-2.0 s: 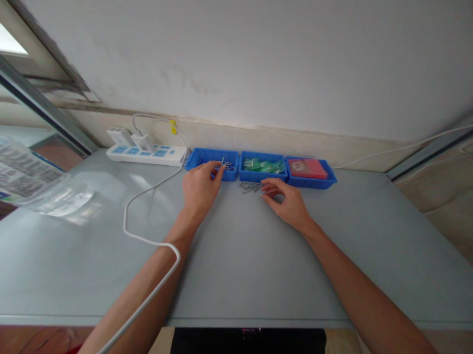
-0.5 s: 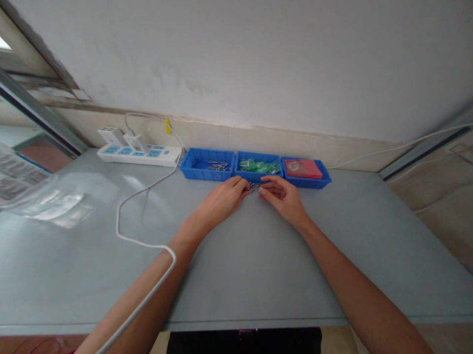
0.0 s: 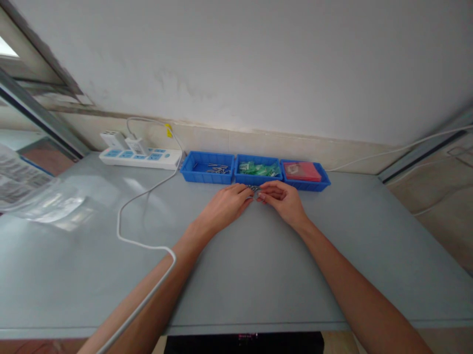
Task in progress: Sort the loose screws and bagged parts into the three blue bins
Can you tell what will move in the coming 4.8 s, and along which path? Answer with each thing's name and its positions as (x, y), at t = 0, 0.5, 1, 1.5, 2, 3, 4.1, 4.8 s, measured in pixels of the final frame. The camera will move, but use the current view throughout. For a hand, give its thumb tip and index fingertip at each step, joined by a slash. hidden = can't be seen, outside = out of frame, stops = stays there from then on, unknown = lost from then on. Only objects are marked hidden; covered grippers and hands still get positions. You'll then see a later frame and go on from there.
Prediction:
left hand: (252, 200)/(253, 199) (221, 173)/(220, 171) (237, 194)/(239, 197) (248, 194)/(250, 195) (251, 198)/(252, 197) (248, 200)/(249, 200) (244, 196)/(251, 194) (255, 191)/(253, 180)

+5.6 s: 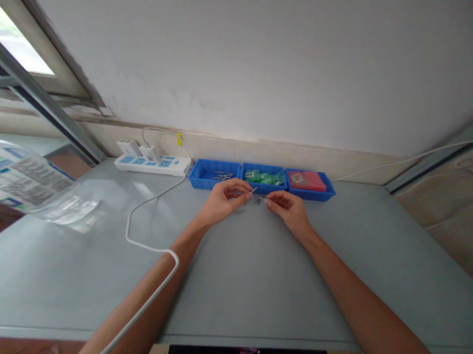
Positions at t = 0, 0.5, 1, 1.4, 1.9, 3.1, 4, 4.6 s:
silver screw: (253, 191) (233, 177) hidden hidden hidden hidden hidden hidden
silver screw: (262, 199) (264, 197) (263, 199) (261, 201) (226, 175) hidden hidden hidden
left hand: (254, 194)/(251, 190) (237, 177)/(234, 175) (259, 206)/(262, 203) (259, 207)/(260, 207) (228, 178)/(228, 176) (259, 208)/(260, 209) (246, 204)/(245, 199) (248, 200)/(250, 202)

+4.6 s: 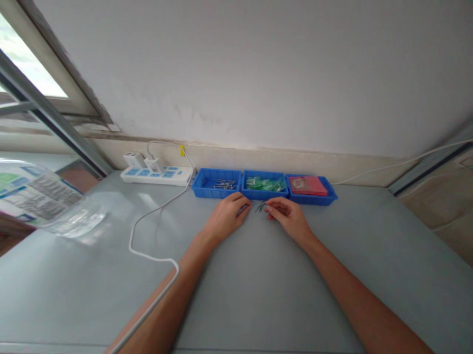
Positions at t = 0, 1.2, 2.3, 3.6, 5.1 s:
silver screw: hidden (243, 215) (230, 184) hidden hidden
silver screw: hidden (247, 202) (247, 202) (256, 199) (260, 203)
left hand: (250, 206)/(253, 209) (242, 216)/(241, 219) (229, 188)/(230, 186) (250, 201)/(252, 200) (259, 205)/(259, 206)

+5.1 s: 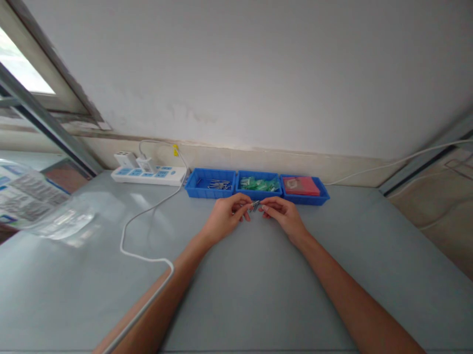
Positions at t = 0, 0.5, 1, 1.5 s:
silver screw: (253, 204) (218, 183) hidden hidden
left hand: (253, 205)/(253, 207) (220, 182)/(219, 179) (251, 210)/(254, 208) (252, 210)/(256, 206)

